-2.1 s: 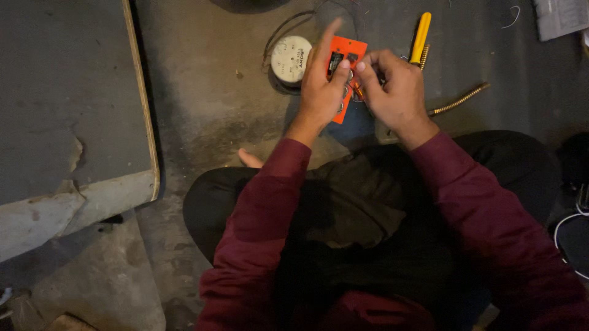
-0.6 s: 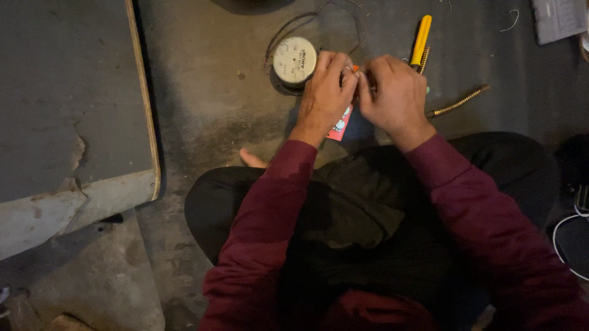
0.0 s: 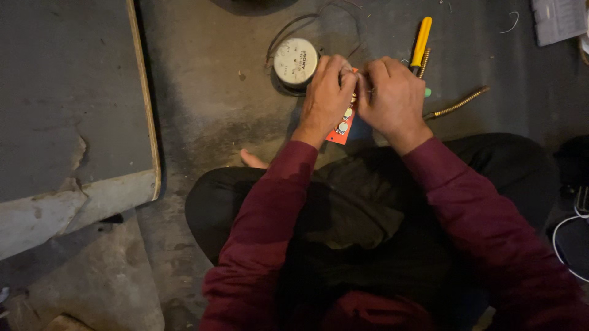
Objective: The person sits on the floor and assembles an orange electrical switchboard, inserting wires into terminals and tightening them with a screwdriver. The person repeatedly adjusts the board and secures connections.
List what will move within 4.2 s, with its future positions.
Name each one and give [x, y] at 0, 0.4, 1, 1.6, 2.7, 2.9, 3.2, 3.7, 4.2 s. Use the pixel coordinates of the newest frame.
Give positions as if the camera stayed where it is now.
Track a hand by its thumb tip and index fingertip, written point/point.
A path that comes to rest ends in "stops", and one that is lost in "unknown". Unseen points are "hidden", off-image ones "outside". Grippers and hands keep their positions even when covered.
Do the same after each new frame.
orange switchboard panel: [343, 109] [340, 102] [339, 113] [340, 110] [339, 118] [338, 121] [330, 102] [335, 88] [338, 87]
left hand: [348, 73]/[345, 69] [346, 67]/[349, 48] [352, 75]/[348, 68] [351, 74]/[352, 69] [356, 74]/[348, 65] [356, 76]/[349, 63] [330, 63]/[327, 59] [324, 50]/[334, 36] [340, 72]/[340, 33]
right hand: [359, 77]/[368, 74] [365, 66]/[373, 67] [363, 71]/[370, 71] [363, 71]/[370, 71] [360, 74]/[369, 76] [362, 75]/[370, 77] [365, 73]/[376, 74] [356, 68]/[364, 70] [357, 72]/[364, 74]

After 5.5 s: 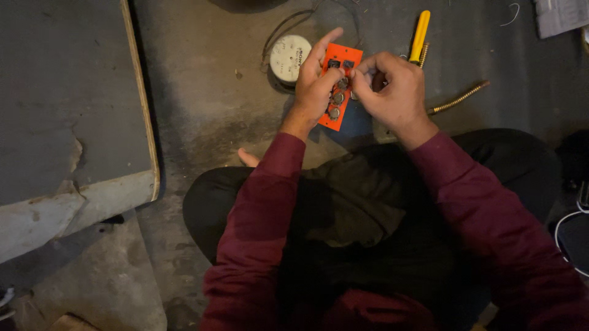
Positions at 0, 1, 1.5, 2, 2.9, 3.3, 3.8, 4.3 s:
orange switchboard panel: [338, 86] [338, 88] [338, 88] [339, 88] [341, 88] [338, 93] [339, 101] [339, 107]
left hand: [340, 72]/[341, 32] [341, 75]/[342, 31] [340, 78]/[342, 34] [342, 77]/[343, 33] [345, 78]/[347, 33] [344, 73]/[350, 55] [354, 65]/[354, 59] [347, 68]/[347, 70]
right hand: [355, 72]/[364, 72] [356, 74]/[362, 71] [360, 77]/[364, 76] [359, 77]/[364, 76] [360, 80]/[366, 78] [366, 63]/[373, 60] [364, 64]/[368, 58] [361, 68]/[367, 65]

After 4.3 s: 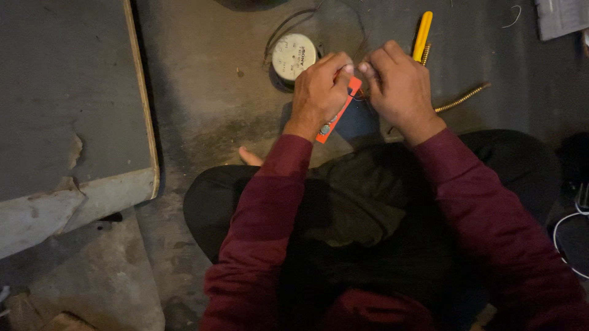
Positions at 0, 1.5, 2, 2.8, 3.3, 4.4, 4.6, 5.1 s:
left hand: [348, 66]/[348, 69] [352, 67]/[353, 62] [353, 68]/[355, 61] [349, 54]/[344, 74] [330, 46]/[334, 68] stops
right hand: [362, 67]/[368, 64] [362, 65]/[368, 60] [365, 63]/[368, 58] [361, 66]/[366, 61] [359, 69]/[364, 65] [350, 83]/[356, 80] stops

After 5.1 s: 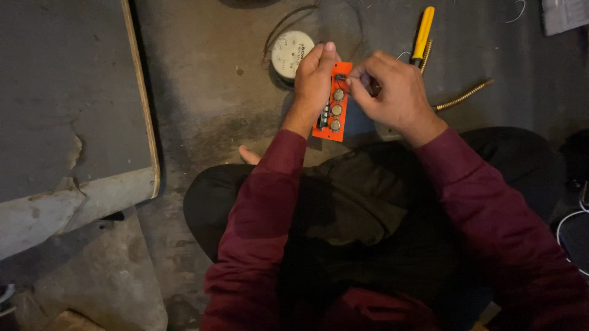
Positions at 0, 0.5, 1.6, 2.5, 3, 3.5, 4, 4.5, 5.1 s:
orange switchboard panel: [333, 101] [333, 102] [334, 102] [332, 103] [332, 102] [332, 101] [337, 96] [341, 77] [341, 68]
left hand: [329, 44]/[337, 67] [329, 45]/[339, 67] [331, 45]/[337, 69] [335, 45]/[341, 64] [334, 45]/[339, 66] [333, 44]/[340, 65] [333, 45]/[339, 58] [328, 60]/[331, 43] [324, 52]/[325, 32]
right hand: [350, 81]/[358, 78] [351, 80]/[358, 77] [351, 82]/[358, 80] [347, 83]/[355, 81] [347, 83]/[356, 80] [348, 82]/[356, 80] [350, 78]/[358, 75] [356, 69]/[363, 67] [360, 67]/[366, 68]

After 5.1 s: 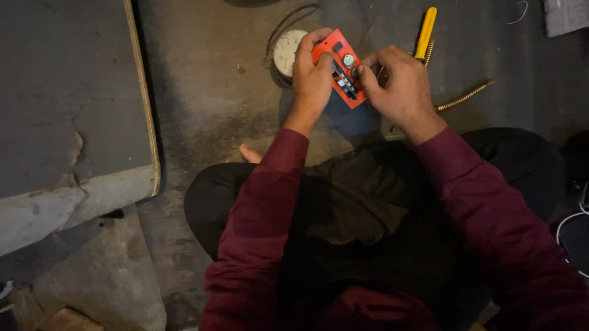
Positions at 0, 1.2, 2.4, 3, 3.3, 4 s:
orange switchboard panel: [342, 69] [340, 76] [337, 80] [339, 84] stops
left hand: [326, 53]/[327, 33] [316, 49]/[318, 34] [324, 36]/[344, 29] [326, 39]/[346, 33] [326, 39]/[347, 32] [331, 42]/[350, 35]
right hand: [362, 67]/[367, 68] [367, 72]/[367, 65] [352, 80]/[355, 72] [350, 82]/[355, 76] stops

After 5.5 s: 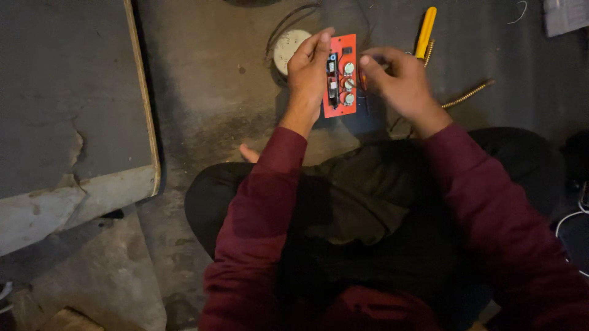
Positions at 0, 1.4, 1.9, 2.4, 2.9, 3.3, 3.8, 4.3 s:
orange switchboard panel: [340, 75] [357, 64] [365, 52] [360, 41] [358, 37] [355, 37] [351, 40] [354, 42]
left hand: [325, 36]/[333, 31] [341, 55]/[352, 68] [340, 51]/[362, 57] [349, 58]/[347, 43] [345, 56]/[344, 39] [340, 55]/[338, 38] [334, 55]/[336, 34] [342, 56]/[340, 36]
right hand: [363, 60]/[363, 60] [375, 52]/[373, 53] [383, 45]/[382, 48] [375, 48]/[386, 42] [369, 58]/[375, 50] [382, 51]/[385, 52] [374, 56]/[370, 46] [369, 56]/[369, 47]

